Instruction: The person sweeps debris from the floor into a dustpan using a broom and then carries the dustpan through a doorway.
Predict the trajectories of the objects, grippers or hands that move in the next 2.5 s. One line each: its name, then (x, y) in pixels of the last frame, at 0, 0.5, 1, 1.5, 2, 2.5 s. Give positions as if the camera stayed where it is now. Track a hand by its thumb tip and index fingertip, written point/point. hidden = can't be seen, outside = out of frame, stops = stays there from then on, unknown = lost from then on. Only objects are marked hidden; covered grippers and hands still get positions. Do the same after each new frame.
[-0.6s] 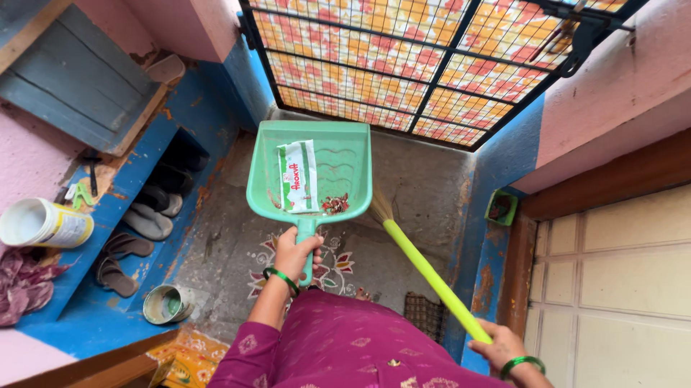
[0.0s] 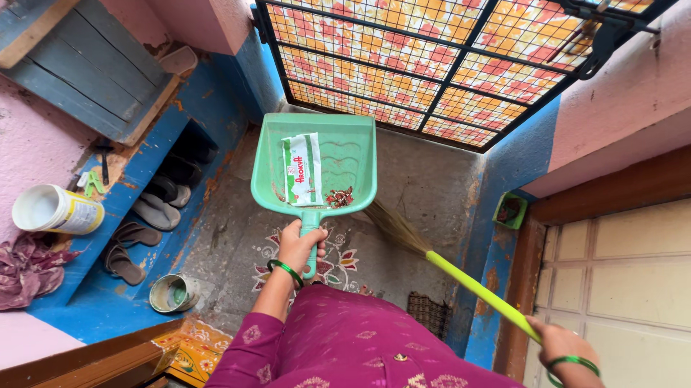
mint green plastic dustpan: (313, 170) (304, 165) (289, 124) (309, 107) (320, 110) (330, 119)
grass broom with lime green handle: (449, 269) (427, 266) (446, 247) (459, 256) (474, 264) (488, 272)
left hand: (324, 231)/(320, 231) (315, 225)/(311, 225) (299, 183)/(295, 183) (311, 164)/(308, 165) (321, 166)/(318, 167) (333, 176)/(329, 176)
right hand: (551, 345)/(528, 315) (491, 317)/(504, 314) (518, 328)/(524, 313) (529, 345)/(544, 342) unknown

